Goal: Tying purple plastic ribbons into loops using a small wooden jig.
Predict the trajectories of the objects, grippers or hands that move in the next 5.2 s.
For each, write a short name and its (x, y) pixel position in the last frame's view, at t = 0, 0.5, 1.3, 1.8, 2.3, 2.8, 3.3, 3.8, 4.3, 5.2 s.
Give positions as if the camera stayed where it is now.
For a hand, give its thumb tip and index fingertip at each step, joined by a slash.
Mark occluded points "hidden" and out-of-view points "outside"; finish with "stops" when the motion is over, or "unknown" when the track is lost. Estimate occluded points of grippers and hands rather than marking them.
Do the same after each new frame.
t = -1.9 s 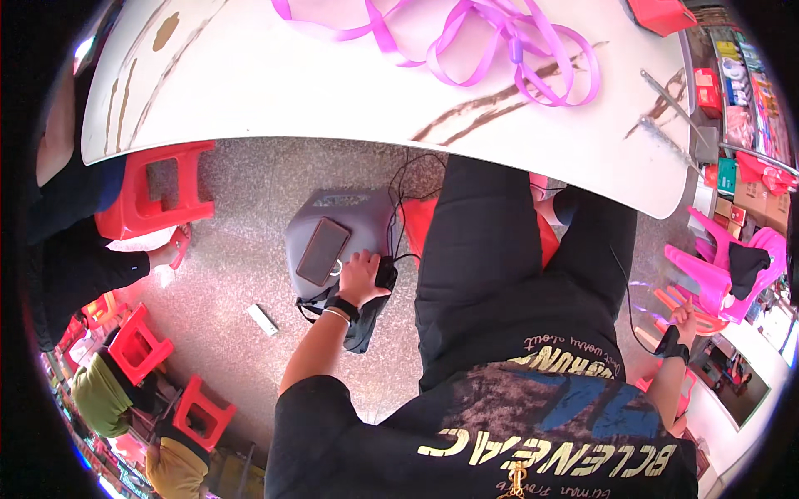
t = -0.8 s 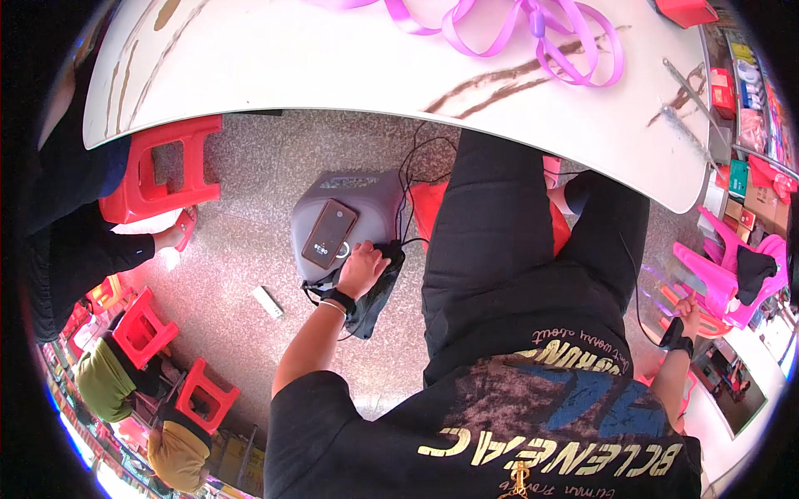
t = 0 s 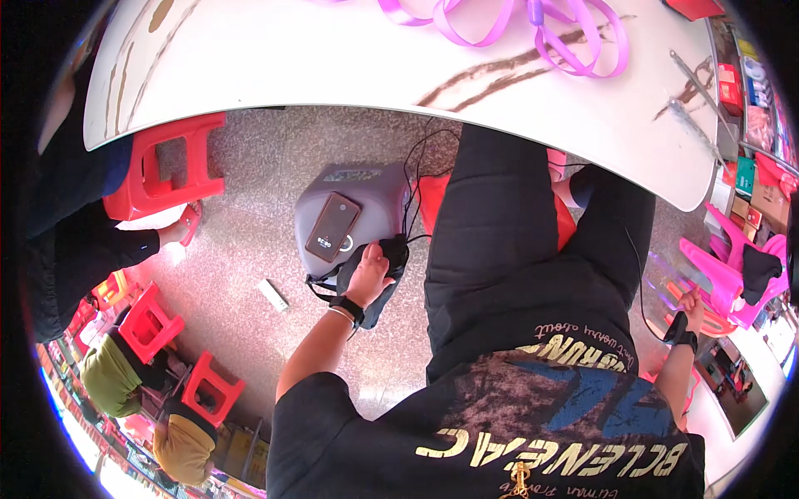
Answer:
black pouch bag: (375, 287) (373, 286) (340, 250) (360, 246) (360, 247) (357, 246) (376, 258) stops
purple plastic ribbon loop: (662, 272) (659, 279) (653, 277) (649, 281) (645, 282) (642, 281) (715, 253) (758, 350) (749, 340) (770, 278)
left hand: (391, 282)/(383, 263) (384, 279)/(385, 270) (352, 266)/(351, 269) (370, 234)/(369, 234) (363, 252)/(356, 225) (347, 244)/(339, 243) (368, 201)/(362, 195) (694, 338)/(727, 305) (760, 324)/(745, 320) (783, 266)/(769, 276)
right hand: (697, 291)/(697, 285) (692, 290)/(693, 283) (685, 284)/(684, 278) (680, 287)/(679, 281) (674, 289)/(676, 283) (671, 290)/(671, 283) (747, 284)/(740, 279) (764, 365)/(766, 356) (747, 364)/(738, 357) (776, 275)/(771, 268)

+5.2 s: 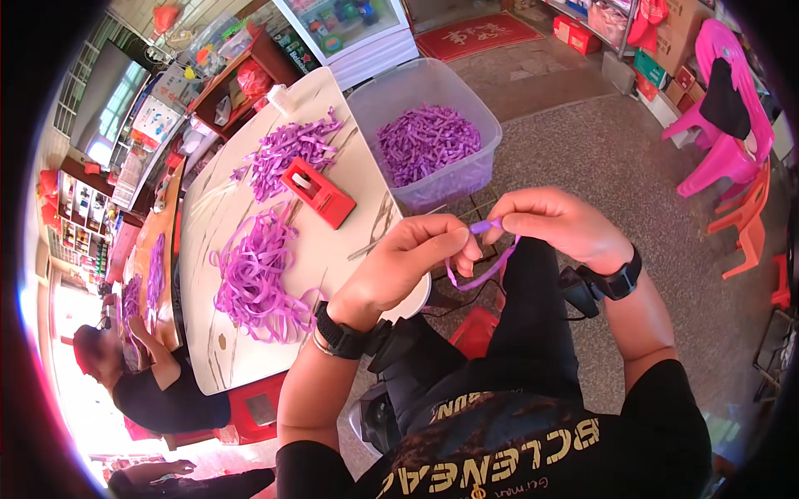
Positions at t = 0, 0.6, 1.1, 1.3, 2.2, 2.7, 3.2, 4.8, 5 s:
purple plastic ribbon loop: (484, 249) (469, 219) (477, 260) (482, 251) (471, 230) (445, 264) (471, 256) (445, 280) (454, 296)
left hand: (463, 235)/(475, 255) (456, 207)/(476, 210) (455, 250)/(455, 232) (459, 242)/(467, 236) (442, 190)/(457, 200) (343, 252)/(352, 275) (378, 315)/(377, 321) (403, 311)/(414, 301) (411, 314)/(419, 303)
right hand: (507, 225)/(494, 235) (489, 221)/(478, 201) (484, 224)/(482, 214) (483, 229)/(491, 222) (476, 301)/(466, 304) (530, 286)/(526, 279) (543, 243)/(549, 199) (500, 313)/(478, 305) (459, 278)/(453, 291)

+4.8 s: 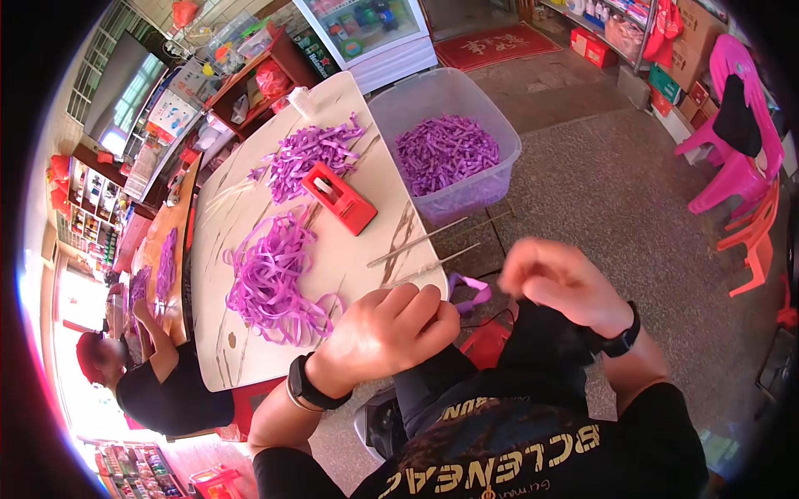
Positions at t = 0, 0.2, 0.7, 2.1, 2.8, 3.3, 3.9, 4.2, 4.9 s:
purple plastic ribbon loop: (468, 293) (476, 309) (474, 313) (457, 235) (477, 287) (492, 314) (489, 314) (494, 314) (423, 180)
left hand: (426, 322)/(437, 313) (433, 325)/(443, 315) (457, 307)/(458, 321) (443, 225)/(444, 224) (456, 226)/(448, 226) (451, 222)/(444, 221) (451, 222)/(440, 223) (453, 221)/(441, 223) (442, 226)/(441, 232)
right hand: (520, 328)/(499, 319) (483, 293)/(475, 304) (485, 301)/(489, 290) (467, 244)/(459, 250) (506, 356)/(505, 359) (523, 406)/(523, 399) (524, 403)/(513, 406) (530, 407)/(520, 408) (384, 101)/(375, 123)

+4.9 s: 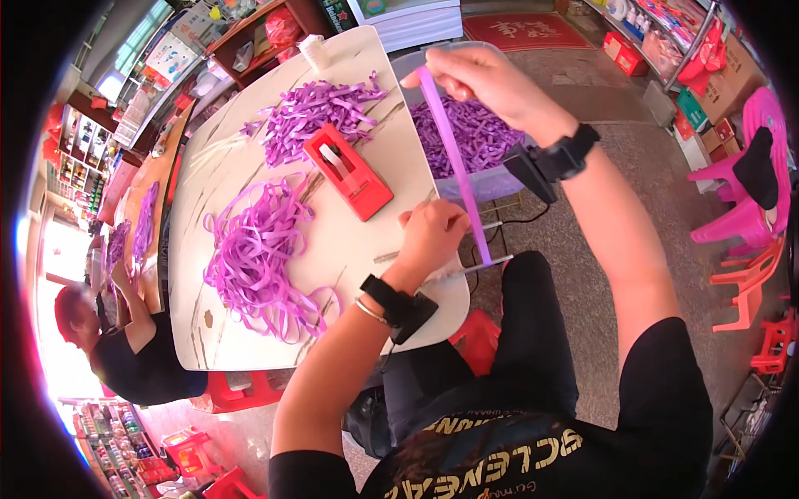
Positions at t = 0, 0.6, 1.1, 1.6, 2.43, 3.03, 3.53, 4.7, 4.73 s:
purple plastic ribbon loop: (457, 168) (477, 233) (493, 282) (495, 282) (481, 249) (479, 248) (476, 245) (482, 252) (481, 252)
left hand: (464, 222)/(461, 228) (474, 228)/(469, 225) (471, 231)/(461, 228) (471, 229)/(460, 228) (469, 225)/(464, 221) (474, 231)/(462, 228) (460, 216)/(457, 217) (467, 285)/(487, 273) (467, 285)/(487, 273)
right hand: (432, 63)/(412, 89) (461, 185)/(465, 201) (516, 330)/(503, 340) (525, 331)/(506, 332) (472, 213)/(464, 227) (489, 269)/(485, 271) (488, 269)/(481, 272) (459, 202)/(458, 212) (445, 191)/(443, 199)

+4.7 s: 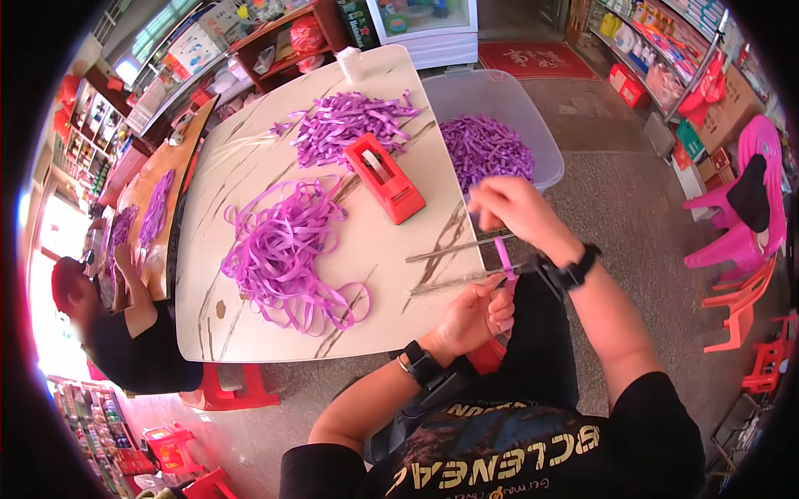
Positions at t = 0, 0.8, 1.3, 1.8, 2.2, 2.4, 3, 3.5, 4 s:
purple plastic ribbon loop: (504, 258) (508, 273) (506, 281) (507, 264) (507, 268) (507, 269) (505, 259) stops
right hand: (477, 203)/(474, 210) (398, 192)/(400, 196) (418, 209)/(424, 205) (500, 247)/(509, 247) (504, 254)/(509, 248) (503, 257)/(511, 245) (516, 253)/(511, 261) (482, 253)/(471, 254) (500, 256)/(499, 260)

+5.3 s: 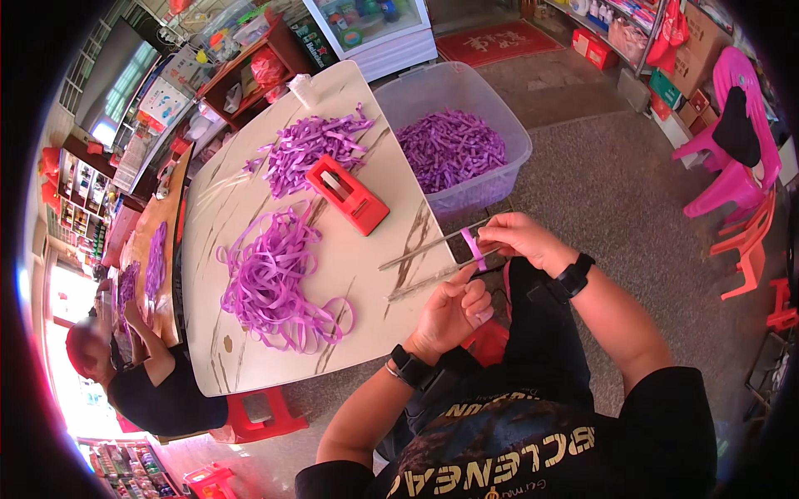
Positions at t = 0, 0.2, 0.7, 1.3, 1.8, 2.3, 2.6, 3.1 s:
purple plastic ribbon loop: (474, 248) (473, 248) (473, 251) (474, 249) (473, 249) (475, 250) (503, 236) (380, 99)
left hand: (462, 286)/(483, 266) (461, 287)/(484, 265) (459, 289)/(482, 266) (462, 287)/(475, 271) (464, 286)/(476, 271) (472, 298)/(493, 284) (527, 488)/(546, 420) outside
right hand: (481, 233)/(483, 237) (482, 230)/(482, 237) (471, 247)/(464, 254) (480, 234)/(473, 251) (473, 241)/(473, 249) (477, 231)/(456, 242) (499, 220)/(496, 232) (381, 94)/(389, 94)

